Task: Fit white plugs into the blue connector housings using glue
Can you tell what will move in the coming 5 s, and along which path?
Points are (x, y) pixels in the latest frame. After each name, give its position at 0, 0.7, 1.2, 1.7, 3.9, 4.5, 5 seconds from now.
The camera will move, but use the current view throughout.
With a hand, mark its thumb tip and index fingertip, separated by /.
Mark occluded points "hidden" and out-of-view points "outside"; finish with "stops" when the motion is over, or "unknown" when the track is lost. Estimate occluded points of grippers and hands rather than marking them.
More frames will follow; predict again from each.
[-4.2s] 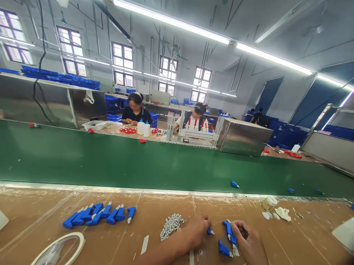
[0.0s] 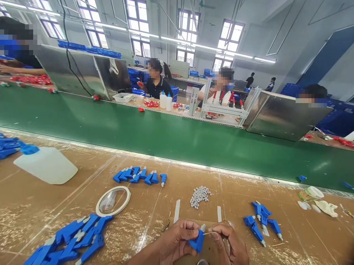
blue connector housing: (197, 240) (196, 242) (193, 233) (188, 218) (196, 226) (165, 194) (131, 189)
thin wooden glue stick: (209, 233) (216, 235) hidden hidden hidden hidden hidden
left hand: (201, 232)/(200, 240) (201, 234)/(197, 241) (196, 226)/(194, 232) (190, 213)/(186, 217) (196, 223)/(195, 229) (167, 195)/(169, 196) (191, 209)/(194, 211)
right hand: (215, 234)/(209, 235) (228, 235)/(221, 237) unknown

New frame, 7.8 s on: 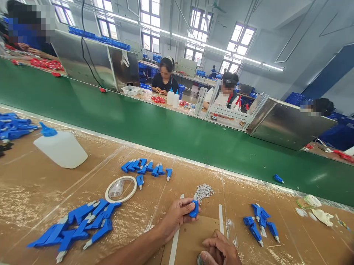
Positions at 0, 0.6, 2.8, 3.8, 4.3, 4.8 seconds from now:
blue connector housing: (194, 209) (199, 209) (209, 228) (206, 231) (207, 227) (200, 222)
blue connector housing: (279, 179) (279, 179) (279, 179) (279, 179) (279, 179) (238, 167)
left hand: (198, 204)/(200, 206) (197, 205)/(200, 207) (204, 224)/(200, 230) (203, 226)/(201, 230) (201, 223)/(199, 228) (200, 221)/(199, 224)
right hand: (200, 252)/(200, 250) (209, 255)/(205, 262) (222, 227)/(214, 228) (223, 227)/(216, 231) (218, 245)/(211, 237) (236, 168)/(238, 164)

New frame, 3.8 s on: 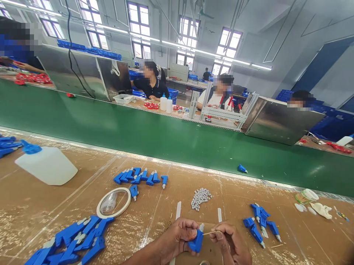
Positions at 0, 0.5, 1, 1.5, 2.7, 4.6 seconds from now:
blue connector housing: (197, 240) (196, 238) (198, 231) (198, 232) (198, 228) (195, 223)
blue connector housing: (242, 169) (242, 169) (234, 167) (230, 194) hidden (234, 200)
left hand: (201, 232)/(199, 238) (198, 230)/(197, 235) (198, 228)/(198, 230) (199, 228)/(198, 229) (198, 225)/(198, 226) (193, 219)/(196, 222)
right hand: (221, 232)/(214, 236) (218, 251)/(210, 244) (233, 168)/(235, 165) (236, 196)/(232, 192) (213, 193)/(214, 200) (201, 217)/(198, 217)

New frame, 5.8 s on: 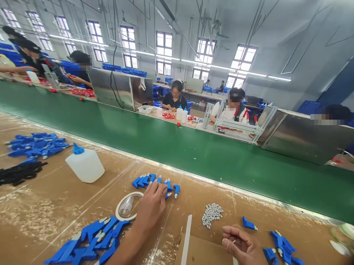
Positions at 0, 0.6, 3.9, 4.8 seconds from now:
blue connector housing: (249, 223) (244, 219) (202, 257) (202, 261)
left hand: (163, 191)/(168, 192) (200, 230)/(202, 231) (205, 249)/(202, 256) (206, 253)/(203, 262)
right hand: (228, 232)/(227, 228) (244, 224)/(238, 221) (227, 258)/(218, 256) (221, 256)/(212, 259)

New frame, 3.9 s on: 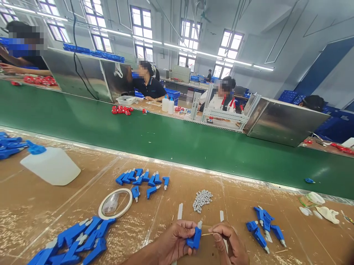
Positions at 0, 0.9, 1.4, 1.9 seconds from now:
blue connector housing: (195, 238) (195, 241) (194, 240) (191, 231)
thin wooden glue stick: (208, 234) (207, 232) (209, 251) outside
left hand: (198, 230)/(196, 237) (198, 234)/(197, 241) (198, 233)/(199, 241) (193, 225)/(193, 230)

